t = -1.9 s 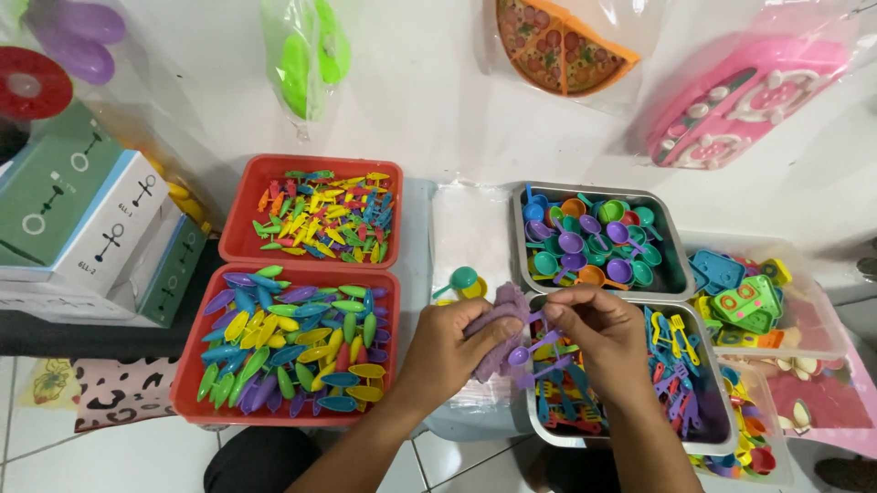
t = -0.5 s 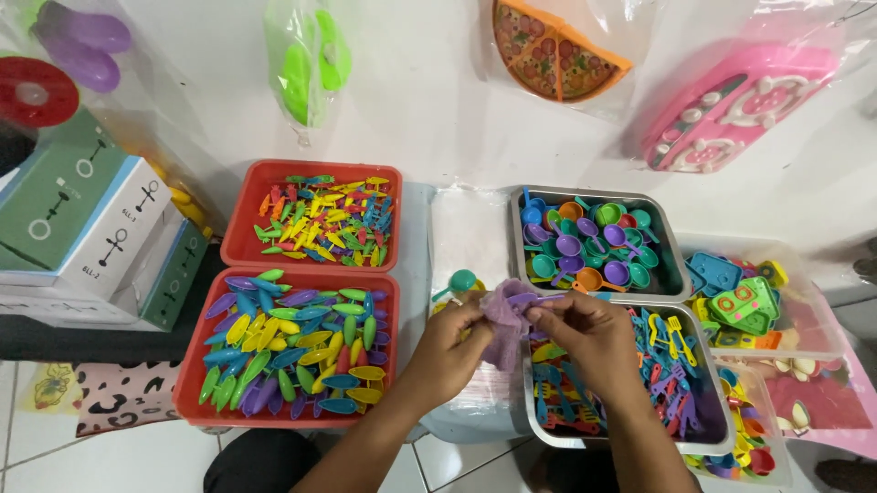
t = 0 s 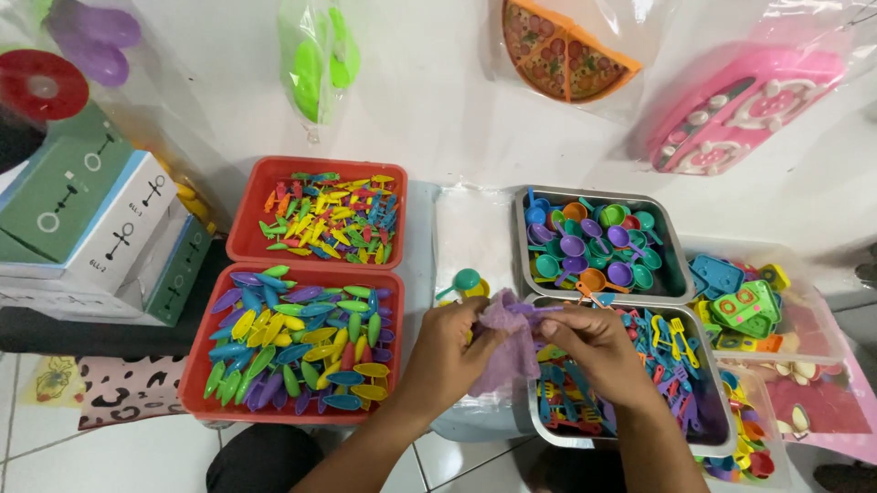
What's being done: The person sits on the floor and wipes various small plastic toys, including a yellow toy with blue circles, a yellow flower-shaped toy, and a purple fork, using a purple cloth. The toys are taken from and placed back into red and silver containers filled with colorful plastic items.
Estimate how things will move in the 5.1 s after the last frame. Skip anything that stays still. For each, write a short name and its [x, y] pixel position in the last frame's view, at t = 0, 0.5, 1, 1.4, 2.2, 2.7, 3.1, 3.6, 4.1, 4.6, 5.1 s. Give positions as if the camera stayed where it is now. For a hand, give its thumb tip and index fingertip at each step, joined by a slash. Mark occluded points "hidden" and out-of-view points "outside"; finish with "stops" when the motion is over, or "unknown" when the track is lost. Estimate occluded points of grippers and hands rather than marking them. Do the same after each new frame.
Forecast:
purple cloth: [504, 342] [495, 341] [495, 342] [498, 338] [456, 305] [504, 334] [509, 333] [511, 340] [515, 338] [551, 313] [563, 311]
purple toy utensil set: [534, 314] [524, 312] [533, 311] [530, 315] hidden hidden hidden hidden hidden [465, 326] [465, 326]
left hand: [505, 330]/[505, 325] [501, 330]/[496, 324] [502, 330]/[490, 335] [492, 333]/[498, 332] [448, 297]/[448, 306] [479, 326]/[478, 307] [475, 327]/[494, 303] [491, 325]/[490, 307] [493, 328]/[473, 298] [325, 243]/[335, 227] [335, 226]/[329, 215]
right hand: [546, 332]/[534, 313] [533, 334]/[524, 316] [549, 320]/[544, 308] [552, 317]/[547, 305] [496, 313]/[500, 271] [517, 335]/[514, 320] [525, 334]/[534, 321] [520, 350]/[523, 315] [538, 331]/[533, 310] [574, 305]/[562, 286] [590, 302]/[579, 282]

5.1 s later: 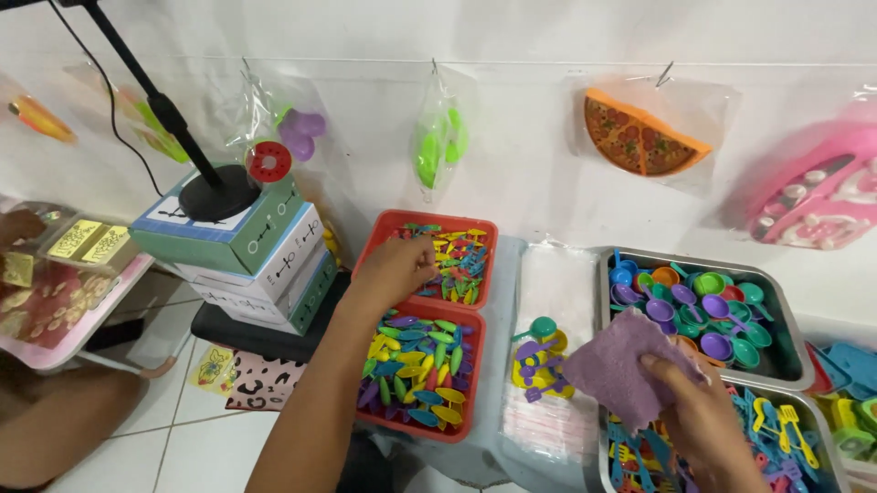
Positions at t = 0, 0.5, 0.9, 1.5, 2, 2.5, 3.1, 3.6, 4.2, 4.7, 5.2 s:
purple cloth: [625, 367] [564, 353] [565, 370] [560, 370] [565, 381] [566, 375] [565, 380] [567, 383] [581, 378] [587, 379] [574, 366]
left hand: [431, 272]/[427, 264] [562, 360]/[567, 348] [561, 362]/[564, 353] [556, 360]/[542, 342] [559, 370]/[557, 332] [567, 371]/[563, 336] [566, 372]/[565, 339] [567, 375]/[560, 338] [556, 361]/[571, 355] [568, 377]/[570, 358] [551, 355]/[564, 354]
right hand: [650, 359]/[644, 341] [583, 374]/[576, 360] [577, 380]/[576, 343] [561, 369]/[552, 355] [581, 381]/[560, 354] [582, 381]/[571, 354] [578, 380]/[567, 360] [587, 389]/[579, 365] [590, 369]/[589, 363] [596, 370]/[595, 354] [586, 361]/[579, 340]

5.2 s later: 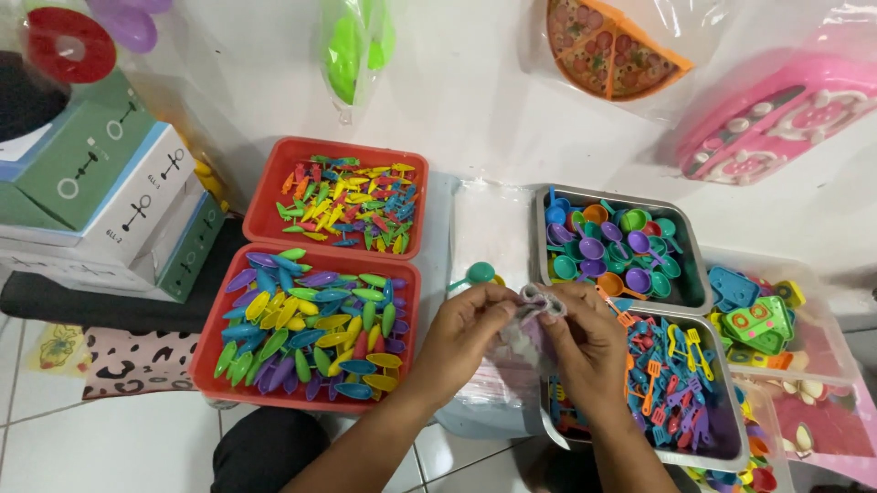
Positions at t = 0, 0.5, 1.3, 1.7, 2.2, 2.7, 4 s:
purple cloth: [529, 322] [533, 329] [525, 342] [560, 314] [517, 332] [543, 348] [592, 321]
small yellow plastic toy: hidden hidden [509, 308] [504, 288] [502, 289] [527, 303] [514, 306]
left hand: [503, 311]/[518, 308] [517, 331]/[517, 318] [516, 319]/[509, 297] [507, 310]/[497, 280] [504, 307]/[496, 284] [524, 328]/[520, 312] [505, 310]/[501, 295]
right hand: [542, 315]/[535, 292] [540, 331]/[548, 307] [505, 376]/[507, 291] [588, 302]/[573, 292] [544, 347]/[528, 297] [549, 332]/[545, 306] [648, 286]/[618, 290]

